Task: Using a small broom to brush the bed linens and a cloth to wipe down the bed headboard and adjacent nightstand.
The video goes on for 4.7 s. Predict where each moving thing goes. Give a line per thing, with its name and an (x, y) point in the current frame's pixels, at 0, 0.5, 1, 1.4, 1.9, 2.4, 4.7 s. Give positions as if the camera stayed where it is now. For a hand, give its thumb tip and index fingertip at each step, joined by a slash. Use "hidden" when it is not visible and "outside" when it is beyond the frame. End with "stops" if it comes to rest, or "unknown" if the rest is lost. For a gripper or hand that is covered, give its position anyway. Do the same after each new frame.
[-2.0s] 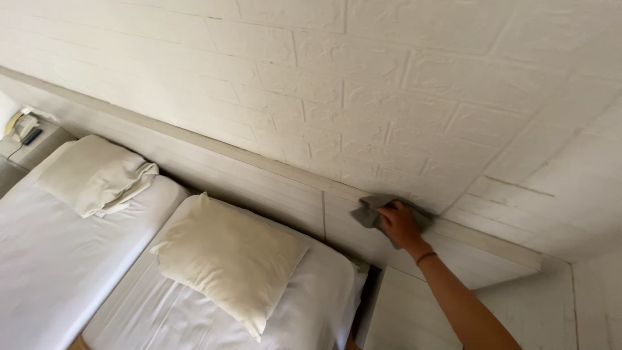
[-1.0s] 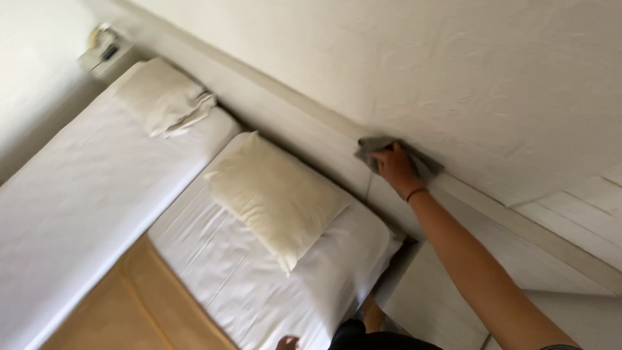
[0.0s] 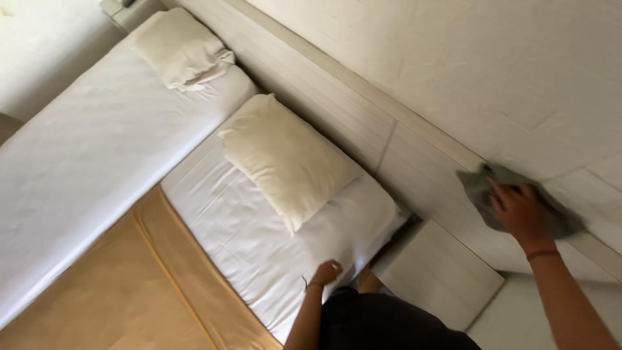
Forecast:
gray cleaning cloth: (513, 200) (399, 101) (362, 58) (414, 86) (567, 219) (466, 156) (356, 80)
right hand: (492, 196)/(489, 176) (388, 102)/(368, 92) (353, 63)/(338, 49) (403, 92)/(388, 80) (557, 219)/(551, 194) (457, 163)/(438, 138) (349, 84)/(332, 74)

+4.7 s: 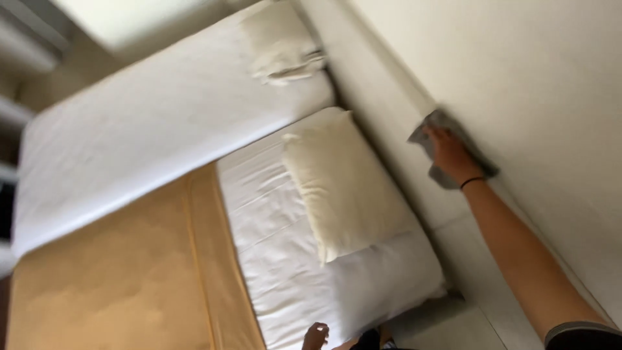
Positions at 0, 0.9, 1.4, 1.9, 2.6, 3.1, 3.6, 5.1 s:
gray cleaning cloth: (449, 148) outside (497, 228) (486, 164) (543, 295) (504, 207) (574, 303) (548, 277)
right hand: (439, 148)/(424, 130) outside (472, 236)/(458, 216) (471, 171)/(454, 154) (538, 296)/(555, 277) (500, 208)/(494, 179) (571, 311)/(589, 295) (540, 271)/(537, 259)

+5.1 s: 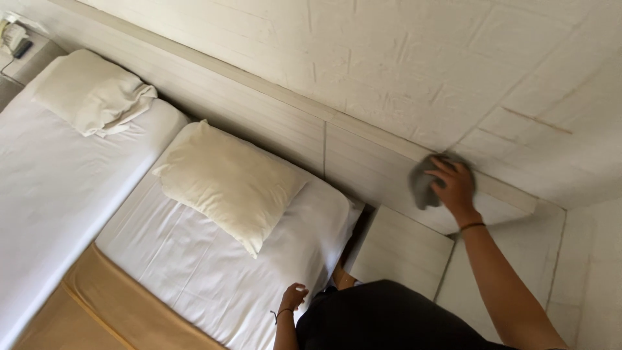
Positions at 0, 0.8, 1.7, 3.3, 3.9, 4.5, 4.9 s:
gray cleaning cloth: (440, 180) (370, 143) (352, 169) (260, 80) (394, 208) (469, 250) (377, 186)
left hand: (306, 291)/(305, 288) (305, 284)/(302, 281) (306, 348)/(301, 345) (301, 269)/(306, 269) outside (291, 295)/(292, 292) (279, 297)/(278, 294)
right hand: (433, 179)/(426, 171) (379, 148)/(360, 142) (355, 168)/(336, 158) (262, 80)/(242, 72) (409, 214)/(391, 202) (494, 264)/(490, 252) (372, 185)/(370, 174)

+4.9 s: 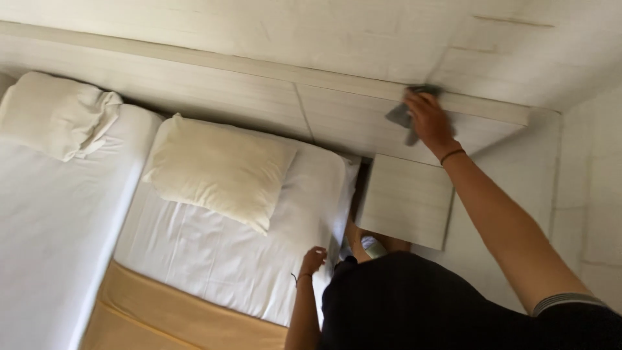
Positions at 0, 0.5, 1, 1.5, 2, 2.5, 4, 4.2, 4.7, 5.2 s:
gray cleaning cloth: (414, 111) (316, 80) (317, 87) (445, 126) (423, 160) (311, 59) (357, 56) (342, 59) (449, 84) (321, 62)
left hand: (327, 252)/(325, 250) (324, 280)/(326, 279) (315, 214)/(314, 213) (350, 197)/(347, 189) (408, 158)/(414, 151) (334, 74)/(327, 59) (260, 47)/(236, 45) (262, 45)/(238, 41) (270, 48)/(241, 43) (288, 60)/(261, 44)
right hand: (407, 111)/(404, 100) (313, 83)/(294, 74) (314, 90)/(299, 82) (448, 138)/(439, 112) (460, 179)/(478, 154) (471, 278)/(480, 262) (343, 61)/(346, 58) (345, 69)/(328, 55) (453, 91)/(447, 82) (315, 75)/(304, 69)

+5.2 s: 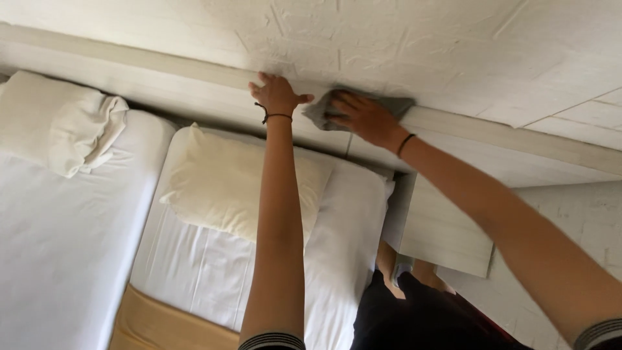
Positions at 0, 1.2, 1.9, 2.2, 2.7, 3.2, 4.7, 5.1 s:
gray cleaning cloth: (355, 109) (391, 125) (558, 145) (391, 124) (440, 128) (558, 163) (531, 171) (334, 145)
left hand: (310, 99)/(276, 78) (312, 98)/(265, 80) (311, 95)/(265, 83) (313, 101)/(268, 87) (316, 93)/(267, 79) (314, 92)/(269, 77) (290, 109)/(247, 103) (300, 109)/(260, 94)
right hand: (346, 124)/(333, 117) (386, 131)/(370, 126) (557, 150)/(551, 149) (396, 127)/(388, 129) (454, 138)/(441, 132) (546, 180)/(550, 173) (531, 174)/(537, 157) (339, 148)/(330, 136)

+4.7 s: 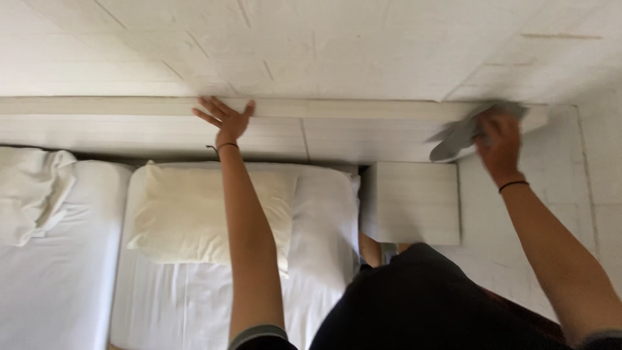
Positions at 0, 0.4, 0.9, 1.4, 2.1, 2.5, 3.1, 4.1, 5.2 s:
gray cleaning cloth: (475, 129) (296, 127) (264, 112) (467, 125) (509, 134) (400, 135) (226, 85) (432, 113) (407, 158)
left hand: (252, 100)/(210, 100) (262, 100)/(221, 90) (252, 85)/(229, 86) (249, 98)/(214, 101) (260, 98)/(218, 100) (262, 102)/(222, 96) (221, 90)/(207, 82) (215, 113)/(191, 105) (330, 194)/(321, 171)
right hand: (477, 132)/(478, 115) (302, 130)/(291, 120) (269, 118)/(253, 109) (484, 125)/(479, 110) (542, 123)/(548, 116) (402, 143)/(399, 138) (221, 119)/(209, 90) (452, 105)/(448, 100) (395, 174)/(394, 164)

